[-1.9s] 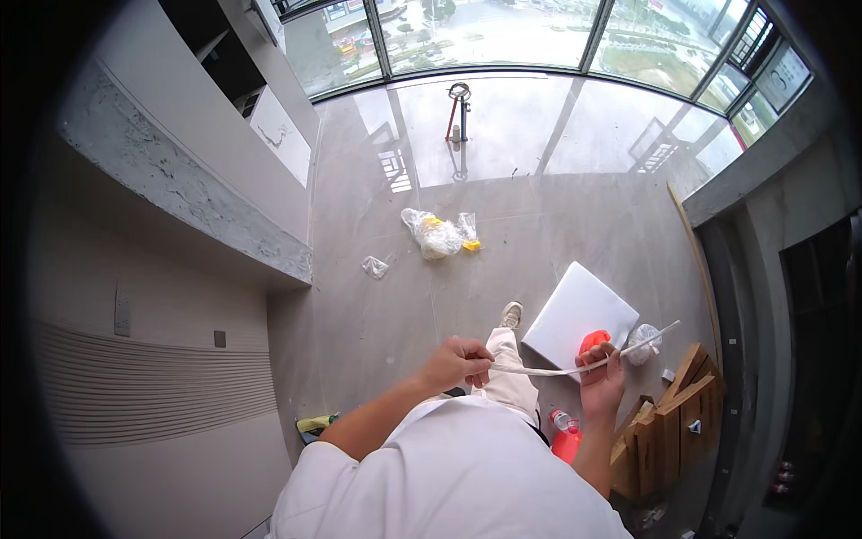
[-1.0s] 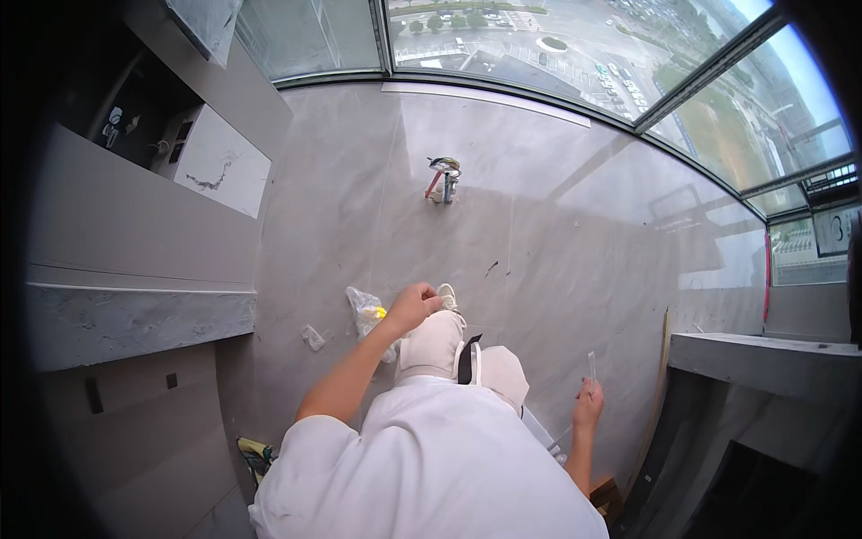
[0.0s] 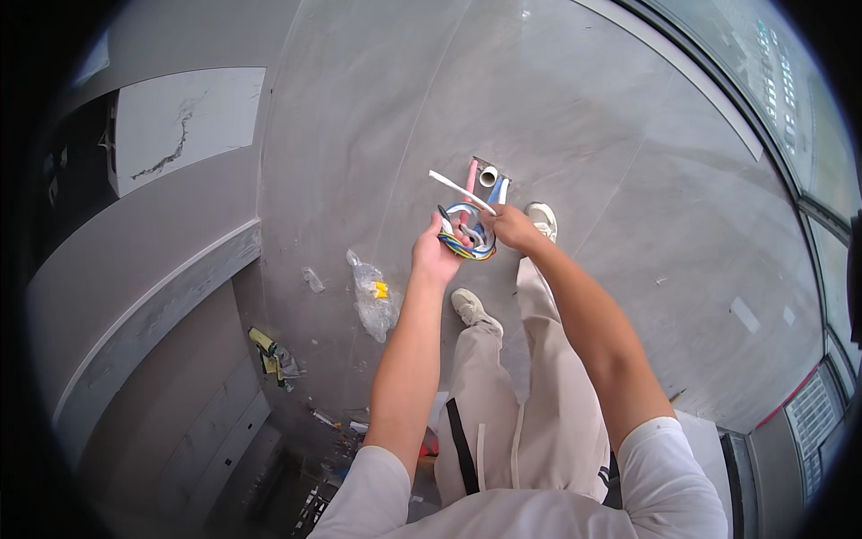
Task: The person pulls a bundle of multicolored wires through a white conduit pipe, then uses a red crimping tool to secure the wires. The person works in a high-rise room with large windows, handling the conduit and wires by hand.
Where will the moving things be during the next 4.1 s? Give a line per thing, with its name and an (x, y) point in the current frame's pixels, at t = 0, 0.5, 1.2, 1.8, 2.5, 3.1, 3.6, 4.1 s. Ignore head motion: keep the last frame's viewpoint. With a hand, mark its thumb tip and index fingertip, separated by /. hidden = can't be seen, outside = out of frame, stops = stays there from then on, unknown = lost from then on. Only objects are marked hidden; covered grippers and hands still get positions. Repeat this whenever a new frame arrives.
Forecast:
smooth white conduit sleeve: (493, 213) (519, 247) (507, 310) (484, 309) (501, 312) (498, 317) (501, 387) (500, 396)
bundle of multicolored wires: (465, 234) (482, 261) (472, 308) (450, 320) (463, 326) (455, 324) (452, 331) (477, 375)
crumpled white conduit sleeve: hidden hidden hidden hidden (459, 254) (453, 268) (473, 308) (464, 307)
left hand: (430, 211)/(457, 219) (477, 258)/(475, 245) (457, 318)/(455, 306) (461, 325)/(455, 327) (467, 328)/(458, 304) (459, 323)/(451, 311) (442, 320)/(451, 318) (472, 396)/(483, 394)
right hand: (481, 214)/(482, 217) (501, 255)/(498, 248) (505, 313)/(492, 295) (465, 317)/(469, 315) (479, 320)/(483, 328) (467, 318)/(470, 307) (483, 394)/(487, 347) (496, 391)/(480, 372)

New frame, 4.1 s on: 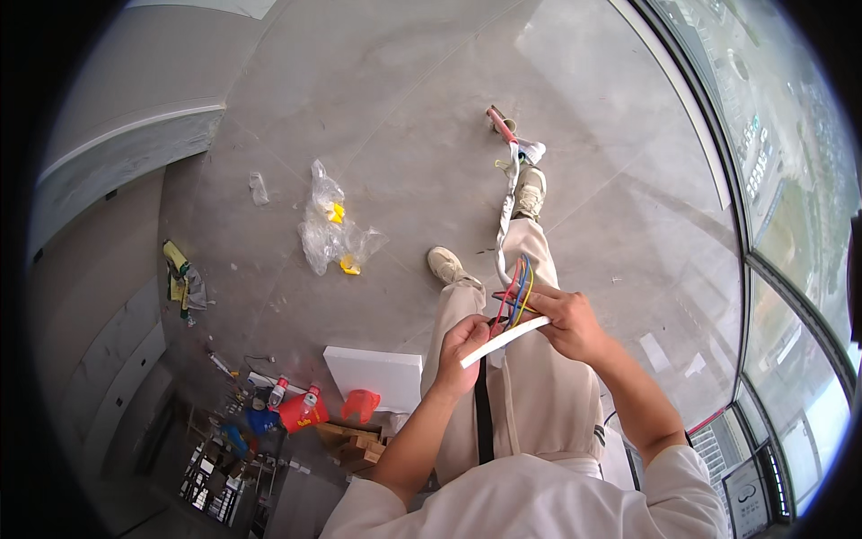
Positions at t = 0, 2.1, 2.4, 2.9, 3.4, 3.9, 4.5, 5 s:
smooth white conduit sleeve: (539, 322) (496, 308) (478, 325) (505, 348) outside outside outside outside
bundle of multicolored wires: (515, 294) (404, 445) (422, 519) (459, 533) outside outside outside outside
crumpled white conduit sleeve: (506, 216) (470, 253) (497, 343) (533, 396) outside outside outside outside
left hand: (484, 327)/(495, 327) outside outside outside outside outside outside outside
right hand: (532, 317)/(519, 291) (488, 264)/(468, 273) (473, 274)/(458, 294) (499, 313)/(488, 335) outside outside outside outside

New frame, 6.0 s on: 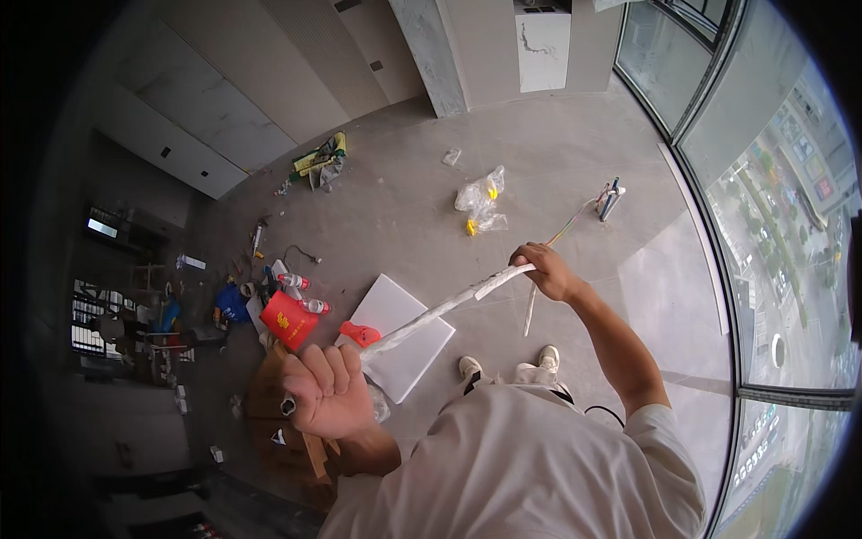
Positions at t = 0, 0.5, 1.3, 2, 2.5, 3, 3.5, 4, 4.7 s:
smooth white conduit sleeve: (528, 268) (444, 341) (503, 319) (497, 319) (436, 301) (460, 293) (474, 318) (467, 331) (597, 349)
bundle of multicolored wires: (563, 229) (526, 256) (568, 257) (477, 312) (421, 299) (440, 284) (473, 308) (446, 321) (409, 282)
crumpled white conduit sleeve: (434, 314) (457, 302) (401, 351) (255, 481) (389, 461) (199, 358) (228, 332) (228, 332) hidden
left hand: (292, 383)/(312, 395) (365, 325)/(372, 321) (242, 460)/(273, 458) outside (332, 461)/(341, 462) (213, 383)/(213, 385) (429, 340)/(430, 324) (374, 354)/(391, 330) (309, 310)/(331, 305)
right hand: (521, 270)/(519, 264) (448, 328)/(423, 321) (501, 306)/(489, 298) (497, 306)/(496, 305) (436, 292)/(427, 292) (458, 286)/(451, 284) (483, 314)/(465, 308) (462, 320)/(452, 317) (589, 333)/(590, 313)

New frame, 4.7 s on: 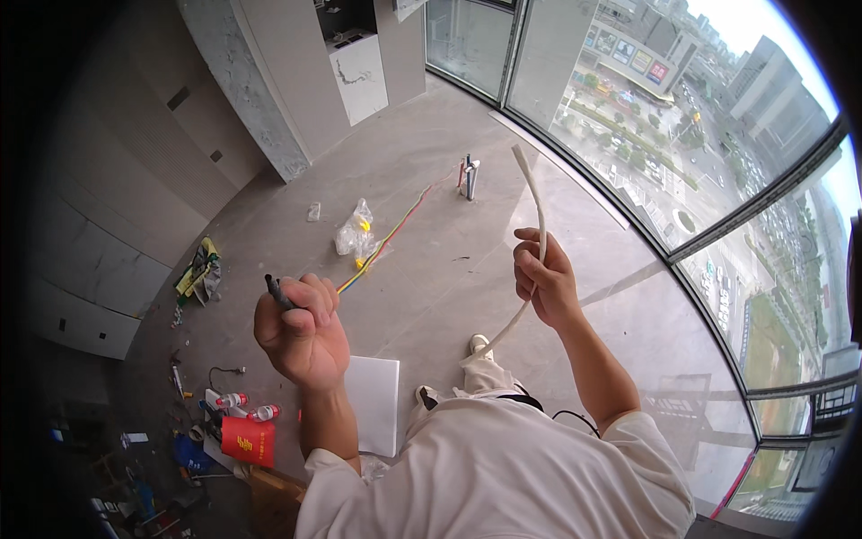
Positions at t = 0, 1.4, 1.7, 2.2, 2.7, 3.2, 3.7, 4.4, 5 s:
smooth white conduit sleeve: (541, 256) (664, 338) (652, 333) (642, 336) (642, 345) (645, 352) (636, 341) (626, 350) (610, 371)
bundle of multicolored wires: (381, 247) (649, 243) (640, 240) (637, 246) (637, 250) (637, 248) (623, 241) (607, 266) (595, 272)
left hand: (302, 319)/(313, 317) (644, 315)/(667, 312) (636, 312)/(657, 312) (632, 321)/(648, 320) (630, 328)/(643, 327) (629, 330)/(647, 331) (619, 317)/(635, 323) (612, 336)/(619, 333) (601, 358)/(604, 351)
right hand: (528, 247)/(518, 236) (654, 340)/(668, 324) (643, 339)/(657, 316) (640, 346)/(648, 331) (643, 355)/(644, 348) (651, 360)/(636, 359) (640, 353)/(638, 349) (624, 357)/(629, 364) (614, 379)/(614, 381)

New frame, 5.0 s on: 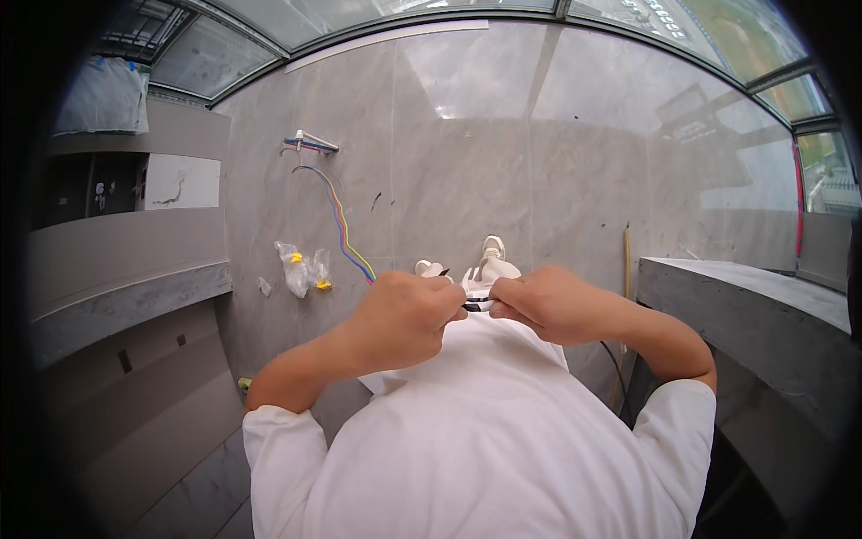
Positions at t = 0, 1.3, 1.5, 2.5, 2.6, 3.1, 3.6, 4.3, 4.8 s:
smooth white conduit sleeve: (489, 305) (487, 292) (464, 277) hidden hidden (457, 139) (423, 124) (397, 121) (379, 120)
bundle of multicolored wires: (346, 243) (364, 226) (336, 209) (332, 122) (330, 116) (336, 100) (325, 100) (304, 106) (305, 89)
left hand: (453, 313)/(443, 312) (437, 291)/(450, 280) (409, 285)/(420, 272) (378, 186)/(385, 180) (385, 173)/(390, 168) (413, 153)/(408, 145) (390, 138)/(384, 132) (356, 143)/(354, 134) (353, 127)/(344, 126)
right hand: (498, 316)/(507, 307) (490, 297)/(503, 304) (461, 278)/(477, 290) (396, 173)/(414, 195) (408, 157)/(426, 180) (459, 135)/(481, 151) (419, 118)/(441, 137) (367, 120)/(391, 139) (380, 108)/(402, 123)

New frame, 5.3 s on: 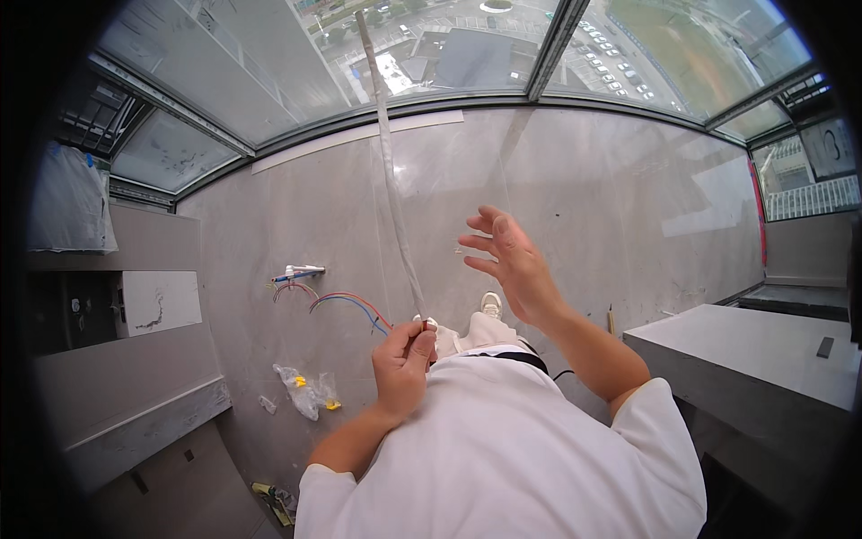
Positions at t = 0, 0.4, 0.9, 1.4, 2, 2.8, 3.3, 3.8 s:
smooth white conduit sleeve: (389, 175) (461, 147) (380, 140) (363, 115) (299, 121) (290, 123) (327, 116) (314, 134)
bundle of multicolored wires: (357, 302) (344, 302) (333, 321) (303, 318) (288, 343) (286, 373) (281, 368) (266, 389)
left hand: (428, 335)/(433, 332) (430, 300)/(447, 303) (427, 302)/(441, 304) (401, 292)/(419, 294) (388, 317)/(406, 330) (373, 340)/(380, 295) (385, 334)/(399, 335) (366, 348)/(370, 325)
right hand: (501, 226)/(477, 219) (456, 172)/(419, 182) (408, 222)/(401, 255) (394, 277)/(362, 281) (349, 282)/(335, 298) (331, 305)/(331, 325) (332, 262)/(326, 306) (335, 367)/(345, 369)

